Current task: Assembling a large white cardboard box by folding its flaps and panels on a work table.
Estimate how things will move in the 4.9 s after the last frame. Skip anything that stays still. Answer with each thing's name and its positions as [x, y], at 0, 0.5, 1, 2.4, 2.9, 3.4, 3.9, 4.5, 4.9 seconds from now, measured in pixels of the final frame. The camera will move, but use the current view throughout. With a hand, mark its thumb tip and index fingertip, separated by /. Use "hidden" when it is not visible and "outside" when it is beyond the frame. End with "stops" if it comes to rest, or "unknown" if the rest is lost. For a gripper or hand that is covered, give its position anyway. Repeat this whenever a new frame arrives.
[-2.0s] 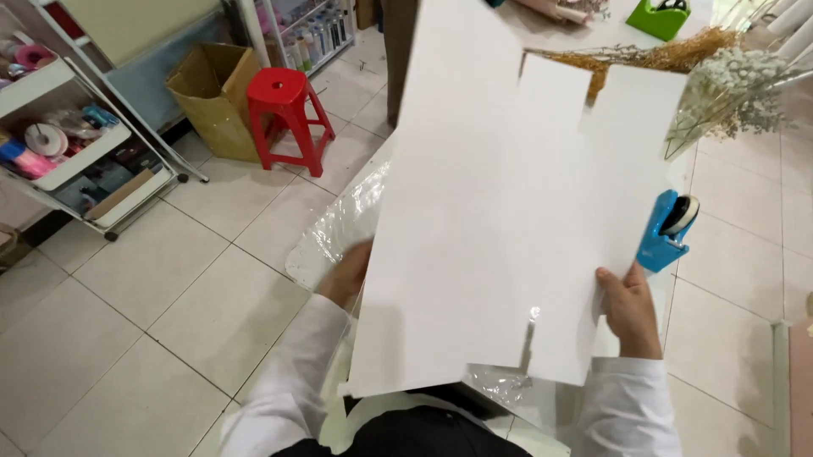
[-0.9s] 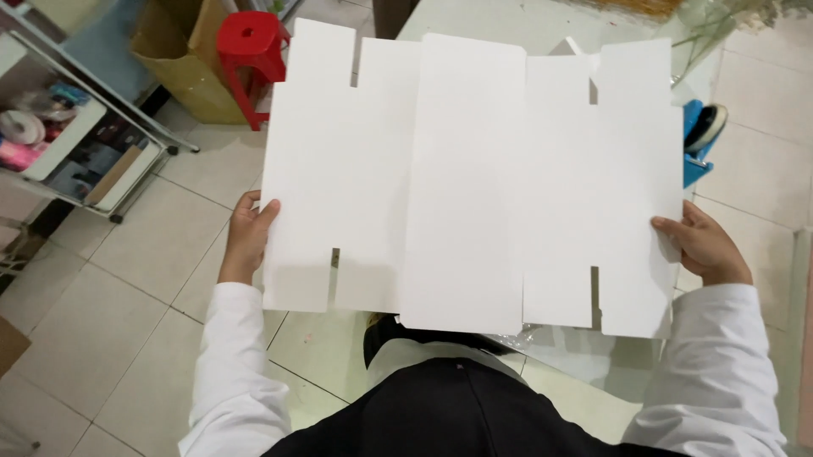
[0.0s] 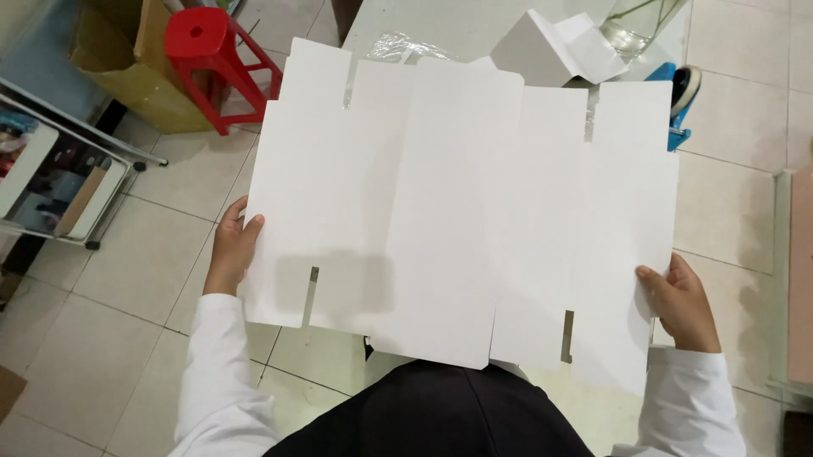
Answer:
large white flat cardboard box blank: [451, 216] [446, 218] [444, 208] [449, 207] [441, 205] stops
left hand: [259, 218]/[254, 198] [275, 187]/[272, 173] [294, 251]/[284, 220] [440, 354]/[449, 342] [538, 349]/[541, 343] [536, 345]/[536, 340] [532, 345]/[531, 342] [432, 250]/[424, 256] [375, 224]/[368, 234]
right hand: [642, 266]/[643, 252] [616, 279]/[629, 274] [632, 355]/[634, 346] [539, 356]/[542, 359] [540, 350]/[547, 352] [566, 360]/[580, 356] [566, 361]/[583, 354] [579, 368]/[618, 376] [560, 328]/[585, 317]

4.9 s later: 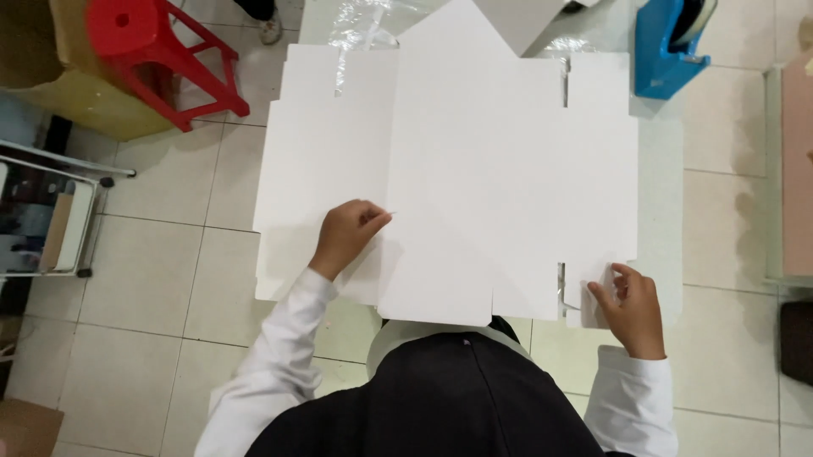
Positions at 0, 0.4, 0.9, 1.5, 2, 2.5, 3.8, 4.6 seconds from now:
large white flat cardboard box blank: [447, 182] [455, 194] [446, 202] [430, 210] [433, 212] [428, 212] [459, 176] [436, 193]
left hand: [388, 216]/[382, 226] [422, 18]/[410, 7] [567, 94]/[566, 82] [565, 81]/[558, 84] [564, 82]/[563, 86] [566, 85]/[566, 91] [310, 128]/[315, 112] [239, 294]/[245, 287]
right hand: [592, 284]/[613, 267] [585, 287]/[608, 265] [640, 200]/[654, 185] [634, 182]/[631, 177] [625, 116]/[638, 109] [627, 110]/[618, 117] [642, 115]/[648, 98] [418, 286]/[413, 269]

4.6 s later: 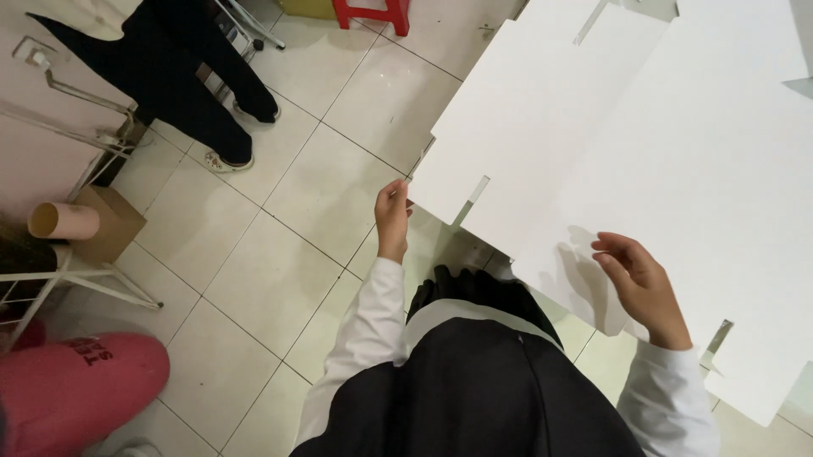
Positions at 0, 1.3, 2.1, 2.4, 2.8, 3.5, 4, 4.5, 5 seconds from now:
large white flat cardboard box blank: [648, 178] [633, 189] [641, 203] [641, 203] [641, 203] [613, 214] [644, 202] [672, 212] [679, 211]
left hand: [403, 184]/[402, 182] [415, 184]/[415, 189] [381, 189]/[379, 189] [551, 180]/[537, 189] [586, 131]/[572, 128] outside outside outside/[582, 0] [577, 1]/[567, 7]
right hand: [604, 257]/[600, 238] [487, 197]/[484, 175] [495, 193]/[493, 178] [546, 192]/[542, 181] [661, 142]/[663, 133] [629, 126]/[634, 113] [641, 85]/[641, 79] [607, 26]/[597, 22] [600, 31]/[588, 32]

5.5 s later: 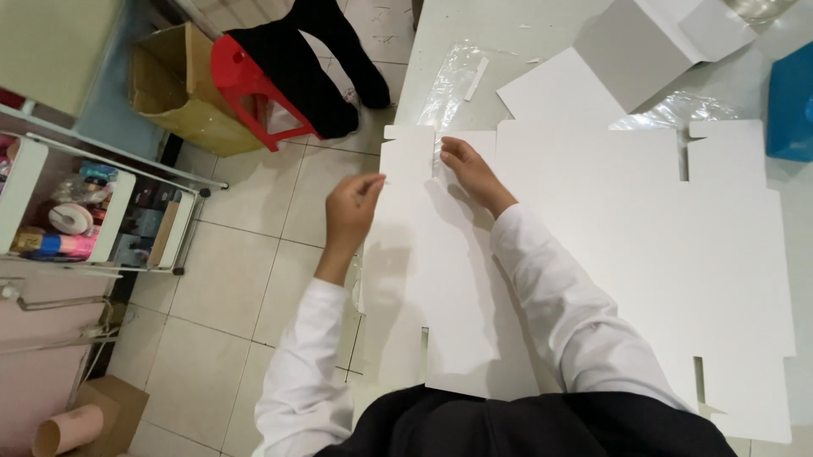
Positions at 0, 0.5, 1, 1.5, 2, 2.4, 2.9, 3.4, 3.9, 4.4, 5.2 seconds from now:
large white flat cardboard box blank: [572, 260] [572, 260] [572, 260] [572, 260] [572, 260] [552, 271] [559, 266] [585, 280] [618, 189] [635, 207] [579, 250]
left hand: [382, 182]/[381, 176] [461, 278]/[462, 271] [452, 319]/[454, 298] [346, 328]/[344, 314] [373, 308]/[352, 283] [371, 271]/[350, 251] [385, 256]/[365, 254] [356, 259]/[343, 245] [271, 174]/[222, 151] [299, 156]/[326, 105] [349, 199]/[351, 194]
right hand: [440, 153]/[442, 141] [465, 276]/[461, 269] [626, 129]/[627, 124] outside [754, 410]/[770, 401] [748, 348]/[763, 350] [792, 304]/[812, 303] outside unknown

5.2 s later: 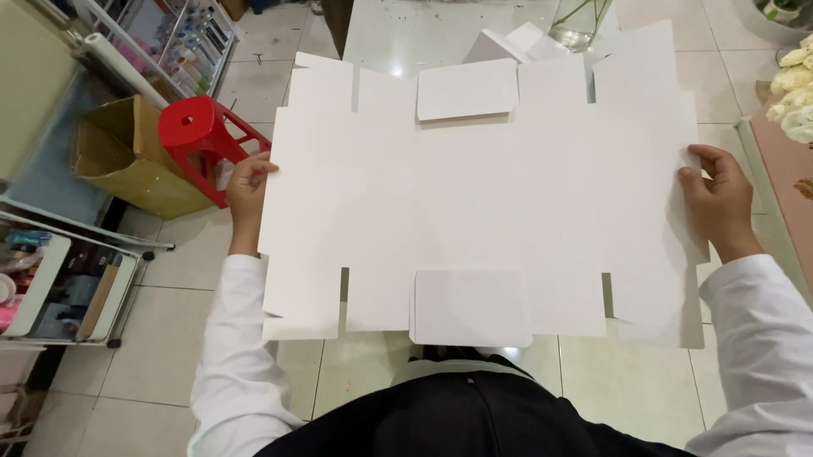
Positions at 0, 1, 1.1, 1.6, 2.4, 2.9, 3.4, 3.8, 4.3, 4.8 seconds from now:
large white flat cardboard box blank: [470, 197] [471, 219] [471, 211] [470, 209] [475, 218] [489, 218] [480, 211] [480, 212] [482, 217] [487, 216]
left hand: [274, 173]/[275, 168] [458, 371]/[462, 371] [441, 357]/[446, 357] [438, 382]/[441, 380] [411, 314]/[408, 309] [431, 315]/[415, 306] [428, 300]/[421, 289] [426, 309]/[420, 294] [424, 317]/[418, 295] [426, 309]/[418, 271]
right hand: [683, 170]/[688, 152] [477, 324]/[490, 279] [480, 320]/[492, 277] [479, 314]/[488, 304] [476, 328]/[485, 318] [513, 319]/[519, 316] [495, 312]/[502, 324] [493, 321]/[503, 332] [490, 334]/[514, 305] [489, 325]/[516, 300]

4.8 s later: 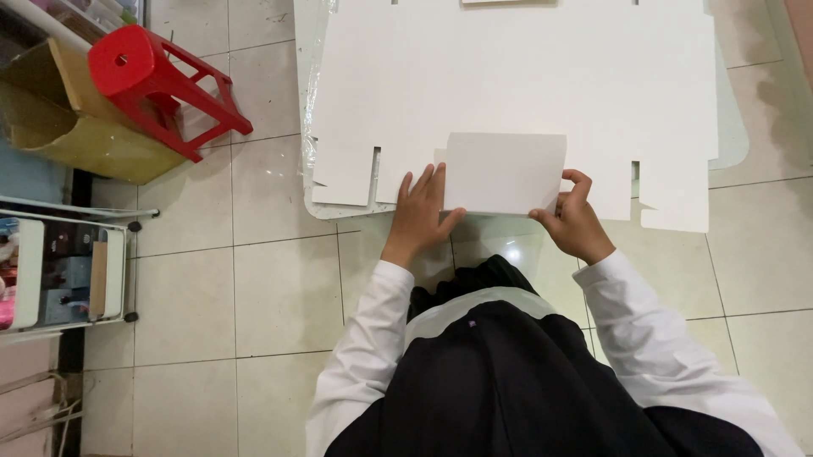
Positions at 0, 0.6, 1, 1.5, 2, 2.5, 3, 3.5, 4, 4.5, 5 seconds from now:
large white flat cardboard box blank: [511, 95] [507, 90] [506, 95] [508, 93] [507, 92] [507, 88] [509, 86] [512, 84] [510, 85] [509, 79] [507, 79]
left hand: [465, 208]/[446, 169] [462, 205]/[444, 165] [462, 206]/[444, 160] [464, 203]/[445, 159] [464, 202]/[457, 169] [464, 202]/[457, 171] [513, 197]/[502, 158] [525, 196]/[503, 175] [507, 189]/[505, 167] [498, 187]/[506, 165] [500, 194]/[504, 164]
right hand: [535, 214]/[563, 180] [528, 211]/[558, 174] [530, 217]/[575, 191] [514, 207]/[504, 216] [513, 206]/[499, 224] [522, 153]/[522, 131] [519, 161]/[519, 141] [522, 157]/[521, 138] [509, 160]/[514, 142] [507, 160]/[510, 140] [512, 154]/[511, 144]

